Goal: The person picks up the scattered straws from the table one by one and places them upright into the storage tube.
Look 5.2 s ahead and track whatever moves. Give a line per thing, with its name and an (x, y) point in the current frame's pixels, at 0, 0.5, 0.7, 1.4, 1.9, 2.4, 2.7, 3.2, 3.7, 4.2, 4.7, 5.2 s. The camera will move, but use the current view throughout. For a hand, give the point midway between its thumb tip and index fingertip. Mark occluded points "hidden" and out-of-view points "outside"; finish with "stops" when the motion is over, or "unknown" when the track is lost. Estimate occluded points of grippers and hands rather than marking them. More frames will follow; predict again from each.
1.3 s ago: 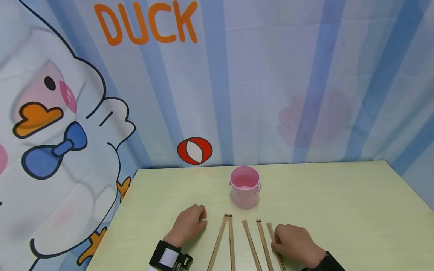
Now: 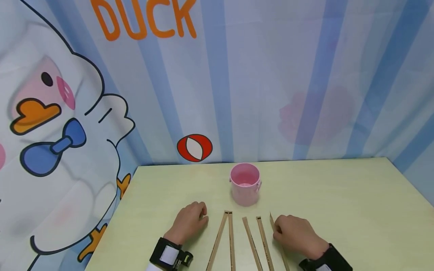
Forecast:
brown paper-wrapped straw: (280, 243) (294, 235) (298, 227) (297, 196) (294, 166) (290, 147) (279, 148) (268, 151) (262, 160) (259, 167) (258, 171) (257, 171)
right hand: (275, 227) (289, 214) (292, 203) (294, 175) (296, 152) (292, 141) (282, 143) (272, 144) (266, 151) (261, 157) (259, 161) (258, 163)

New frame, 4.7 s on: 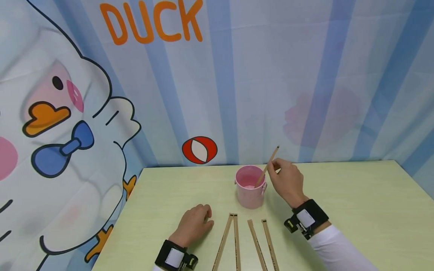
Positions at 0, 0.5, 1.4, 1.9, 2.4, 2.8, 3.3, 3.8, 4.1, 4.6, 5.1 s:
left hand: (211, 213) (211, 213) (211, 213) (212, 214) (213, 213) (217, 214) (224, 218) (226, 225) (225, 228) (225, 233) (225, 234)
right hand: (265, 163) (263, 165) (279, 185) (289, 208) (292, 215) stops

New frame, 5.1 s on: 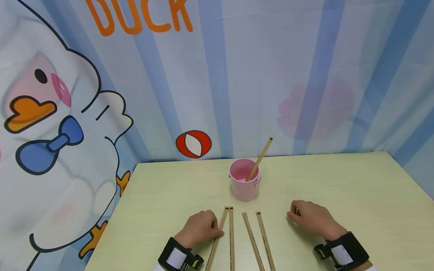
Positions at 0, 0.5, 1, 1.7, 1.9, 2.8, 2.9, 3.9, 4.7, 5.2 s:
brown paper-wrapped straw: (216, 239) (216, 239) (215, 234) (212, 230) (211, 227) (211, 205) (212, 201) (214, 173) (211, 157) (210, 154)
left hand: (219, 227) (218, 226) (216, 219) (215, 212) (214, 209) (211, 186) (212, 183) (211, 164) (209, 153) (208, 150)

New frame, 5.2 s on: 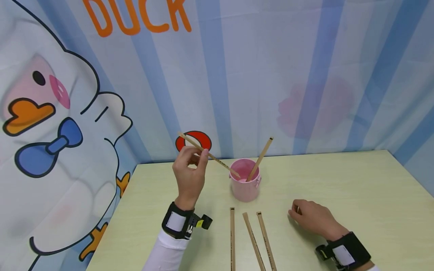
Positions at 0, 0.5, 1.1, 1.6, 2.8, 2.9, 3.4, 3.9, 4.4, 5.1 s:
brown paper-wrapped straw: (210, 155) (211, 157) (218, 159) (226, 165) (230, 171) (230, 171) (229, 170) (228, 167) stops
left hand: (208, 151) (210, 154) (217, 157) (224, 161) (228, 167) (228, 167) (228, 169) (224, 175) (219, 197) (217, 203)

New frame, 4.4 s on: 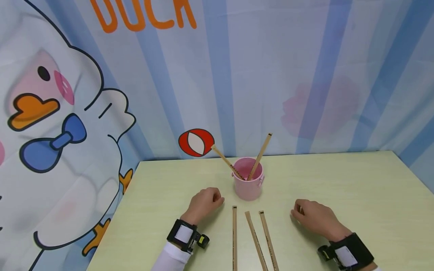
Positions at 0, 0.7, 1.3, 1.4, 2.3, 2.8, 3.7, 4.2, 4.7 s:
brown paper-wrapped straw: (269, 241) (269, 241) (269, 241) (269, 241) (273, 241) (275, 241) (279, 237) (283, 234) (289, 224)
right hand: (288, 209) (288, 208) (272, 215) (270, 218) (269, 228) (270, 226) (272, 221) (274, 215) (278, 204)

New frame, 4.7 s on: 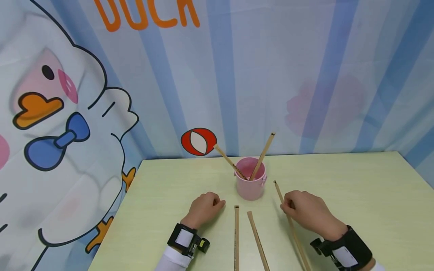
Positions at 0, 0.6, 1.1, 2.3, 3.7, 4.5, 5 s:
brown paper-wrapped straw: (292, 224) (295, 211) (292, 191) (287, 149) (273, 144) (270, 154) (267, 160)
right hand: (280, 204) (282, 188) (282, 173) (284, 141) (273, 139) (270, 147) (267, 153)

